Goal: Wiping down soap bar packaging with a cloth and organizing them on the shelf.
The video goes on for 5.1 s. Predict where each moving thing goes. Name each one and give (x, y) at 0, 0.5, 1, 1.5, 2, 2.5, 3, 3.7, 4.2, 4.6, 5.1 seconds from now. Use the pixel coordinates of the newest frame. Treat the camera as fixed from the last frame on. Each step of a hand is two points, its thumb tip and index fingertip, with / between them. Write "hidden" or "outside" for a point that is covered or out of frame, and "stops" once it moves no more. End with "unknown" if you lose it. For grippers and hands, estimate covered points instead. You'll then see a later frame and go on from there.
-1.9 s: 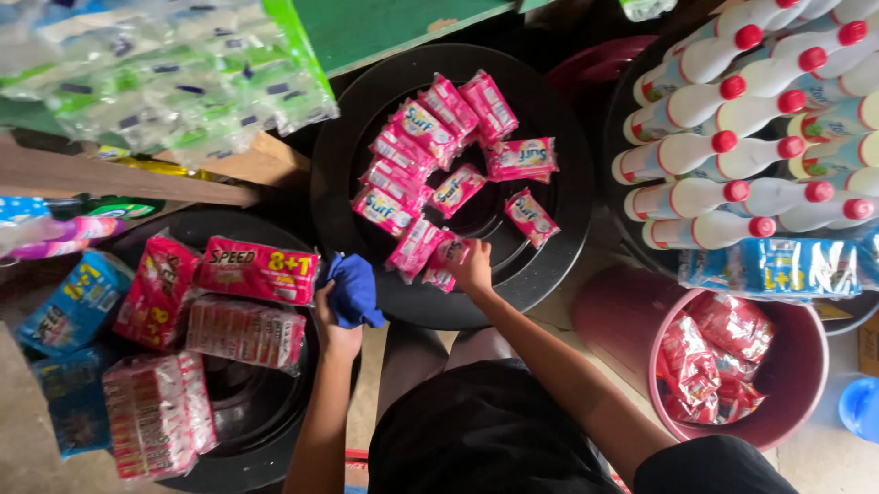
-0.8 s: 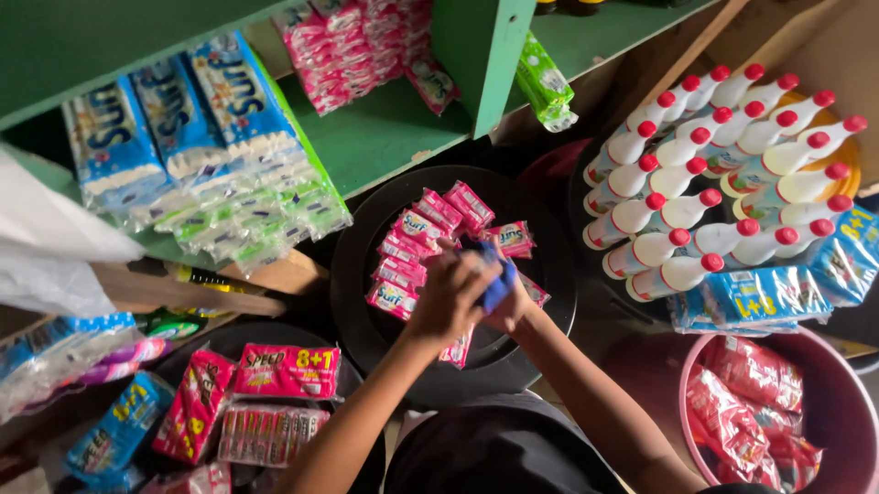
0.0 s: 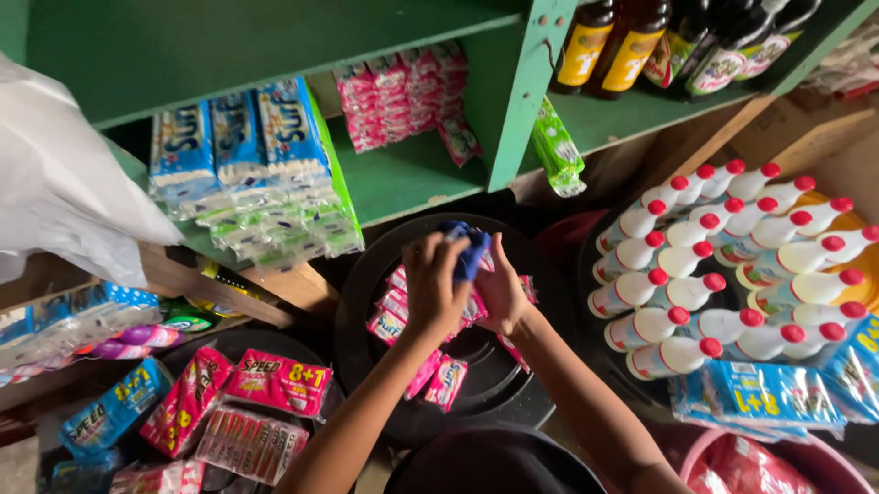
blue cloth: (468, 251) (479, 298) (379, 283) (432, 287) (484, 320) (432, 300) (420, 307) (460, 290) (414, 262) (431, 237) (360, 337)
pink Surf soap bar: (478, 285) (425, 253) (432, 292) (447, 328) (433, 282) (463, 310) (447, 288) (479, 309) (464, 265) (472, 209) (469, 152)
left hand: (467, 270)/(469, 242) (471, 326)/(486, 288) (373, 254)/(374, 246) (436, 304)/(432, 271) (484, 338)/(488, 311) (442, 301)/(431, 290) (423, 307)/(423, 294) (466, 305)/(459, 275) (435, 254)/(417, 246) (416, 218)/(423, 203) (370, 321)/(347, 316)
right hand: (503, 236)/(450, 252) (478, 215)/(419, 231) (437, 253)/(413, 274) (452, 271)/(424, 289) (444, 256)/(398, 267) (446, 279)/(427, 269) (444, 276)/(447, 250) (470, 255)/(445, 274) (487, 218)/(439, 248) (466, 191)/(475, 181) (509, 258)/(525, 238)

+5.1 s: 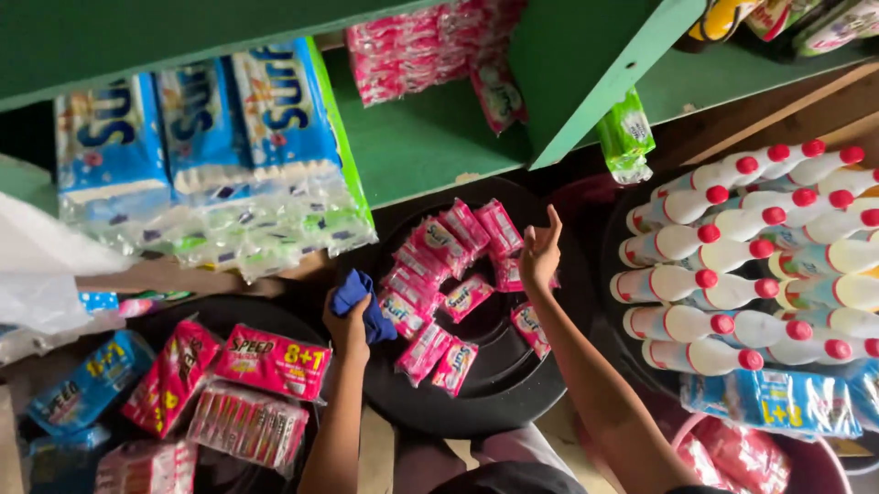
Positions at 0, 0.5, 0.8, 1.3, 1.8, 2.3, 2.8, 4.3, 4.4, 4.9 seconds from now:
blue cloth: (360, 302) (385, 293) (361, 299) (421, 351) (546, 271) (549, 270) (544, 291) (573, 287) (553, 290) (516, 276)
pink Surf soap bar: (511, 272) (511, 272) (511, 272) (511, 272) (511, 272) (550, 262) (561, 272) hidden hidden (527, 311)
left hand: (370, 285)/(344, 278) (398, 288)/(378, 272) (372, 290)/(347, 284) (427, 348)/(407, 342) (541, 288)/(546, 250) (551, 281)/(547, 250) (561, 290)/(530, 261) (585, 289)/(573, 280) (564, 291)/(551, 280) (539, 274)/(520, 262)
right hand: (530, 224)/(551, 202) (535, 269)/(545, 245) (568, 317)/(595, 311) (564, 351)/(566, 352) (574, 312)/(579, 289) (585, 291)/(580, 278) (591, 258)/(548, 255) (555, 248)/(502, 265) (547, 250)/(498, 271) (551, 259)/(496, 273)

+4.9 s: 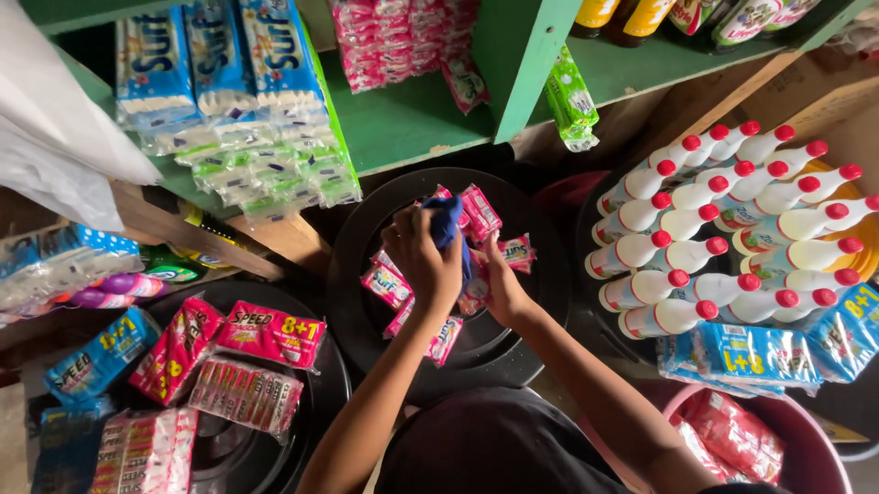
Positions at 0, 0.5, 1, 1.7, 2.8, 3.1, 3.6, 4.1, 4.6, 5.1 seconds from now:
blue cloth: (448, 228) (441, 252) (495, 321) (434, 306) (491, 333) (440, 288) (457, 309) (454, 286) (433, 232) (413, 233)
pink Surf soap bar: (475, 279) (473, 283) (468, 301) (458, 334) (438, 290) (463, 318) (469, 309) (475, 300) (463, 249) (449, 225)
left hand: (467, 225)/(450, 216) (457, 237)/(440, 235) (509, 334)/(494, 296) (445, 328)/(437, 296) (496, 344)/(497, 326) (456, 298)/(449, 281) (470, 323)/(469, 296) (464, 289)/(459, 268) (435, 226)/(429, 219) (445, 230)/(419, 221)
right hand: (493, 228)/(449, 247) (500, 243)/(462, 263) (501, 261)/(481, 274) (477, 278)/(440, 287) (488, 260)/(442, 282) (484, 250)/(437, 273) (475, 250)/(431, 240) (490, 252)/(455, 258) (493, 212)/(449, 200) (456, 239)/(470, 207)

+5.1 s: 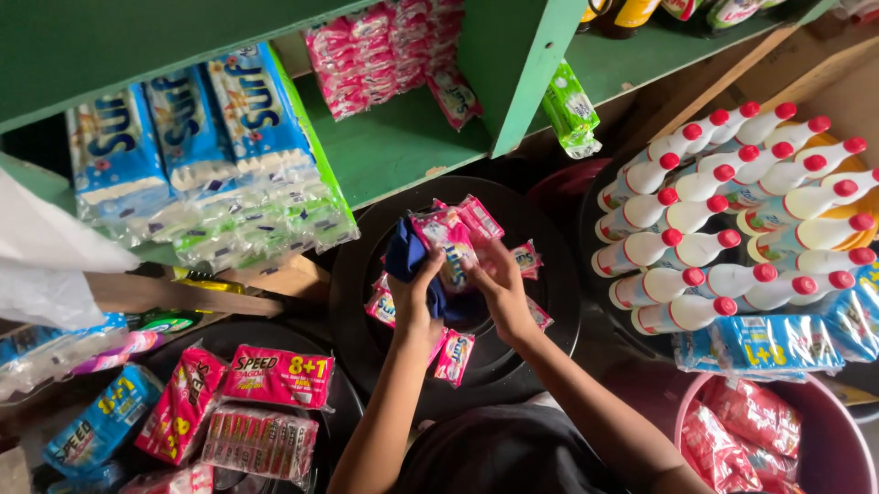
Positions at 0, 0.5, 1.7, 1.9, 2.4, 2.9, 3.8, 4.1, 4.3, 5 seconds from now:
blue cloth: (411, 258) (417, 251) (403, 207) (407, 216) (404, 266) (448, 340) (524, 230) (512, 211) (487, 197) (444, 203)
pink Surf soap bar: (448, 247) (449, 196) (424, 120) stops
pink Surf soap bar: (537, 314) (537, 314) (537, 314) (537, 314) (537, 314) (531, 302) (466, 207) (475, 194) (517, 238) (476, 249)
left hand: (444, 252)/(414, 243) (436, 240)/(407, 229) (414, 219)/(394, 188) (409, 238)/(398, 193) (421, 265)/(403, 243) (437, 316)/(442, 318) (519, 253)/(535, 217) (510, 241)/(531, 202) (515, 218)/(513, 183) (469, 210)/(444, 179)
right hand: (458, 264)/(467, 226) (460, 204)/(458, 193) (423, 193)/(426, 152) (425, 191)/(420, 143) (474, 262)/(482, 236) (527, 324)/(547, 297) (487, 208)/(481, 214) (500, 181)/(477, 201) (500, 181)/(463, 206) (482, 172)/(437, 211)

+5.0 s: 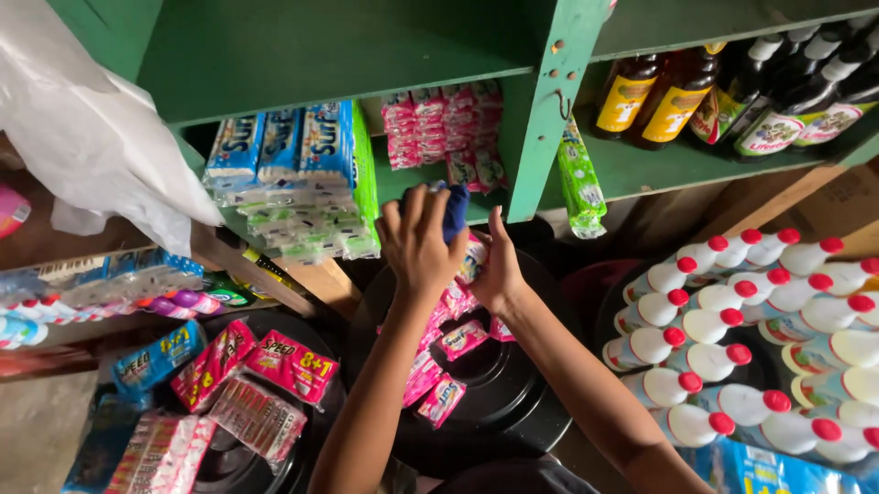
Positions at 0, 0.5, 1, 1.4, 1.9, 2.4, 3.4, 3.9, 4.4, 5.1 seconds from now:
blue cloth: (452, 210) (424, 210) (496, 290) (525, 285) (504, 280) (471, 283) (421, 226) (425, 281) (416, 292) (410, 308)
pink Surf soap bar: (472, 257) (449, 255) (436, 241) (456, 241) (461, 238) (457, 241) (452, 245) (460, 209) (442, 196) (442, 173)
left hand: (470, 220)/(456, 193) (458, 227)/(438, 197) (505, 303)/(505, 264) (513, 296)/(540, 272) (502, 295)/(515, 265) (510, 314)/(477, 265) (437, 231)/(415, 221) (435, 277)/(418, 265) (425, 289)/(410, 282) (418, 302)/(402, 295)
right hand: (497, 204)/(457, 229) (509, 207)/(461, 230) (511, 211)/(449, 201) (538, 217)/(462, 207) (530, 227)/(479, 230) (520, 233)/(481, 230) (467, 270)/(468, 262) (471, 218)/(475, 220) (452, 219)/(453, 209) (432, 209)/(438, 182)

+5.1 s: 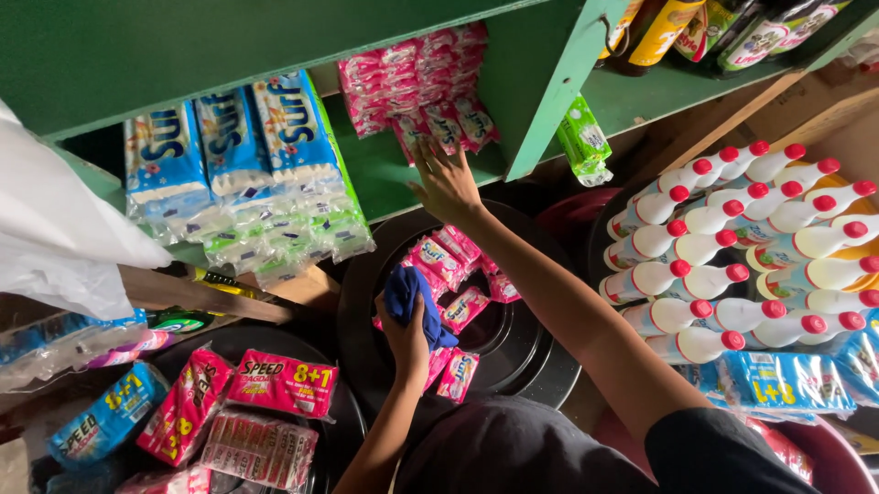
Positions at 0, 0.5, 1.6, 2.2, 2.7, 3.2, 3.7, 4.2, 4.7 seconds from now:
blue cloth: (413, 302) (414, 325) (439, 379) (562, 311) (679, 320) (751, 279) (748, 260) (622, 210) (469, 206)
pink Surf soap bar: (413, 136) (436, 152) stops
pink Surf soap bar: (464, 309) (464, 309) (479, 311) (547, 277) (667, 269) (733, 335) (748, 323) (621, 289) (491, 260)
left hand: (423, 295)/(399, 288) (423, 314)/(395, 308) (410, 370)/(427, 360) (558, 336)/(570, 297) (659, 345)/(702, 318) (745, 310)/(779, 280) (748, 291)/(772, 257) (622, 239)/(640, 199) (482, 241)/(490, 197)
right hand: (411, 182)/(413, 148) (465, 257)/(463, 240) (479, 325)/(482, 297) (549, 268)/(523, 275) (648, 265)/(626, 254) (707, 282)/(693, 282) (711, 271)/(711, 286) (595, 232)/(592, 243) (460, 210)/(460, 223)

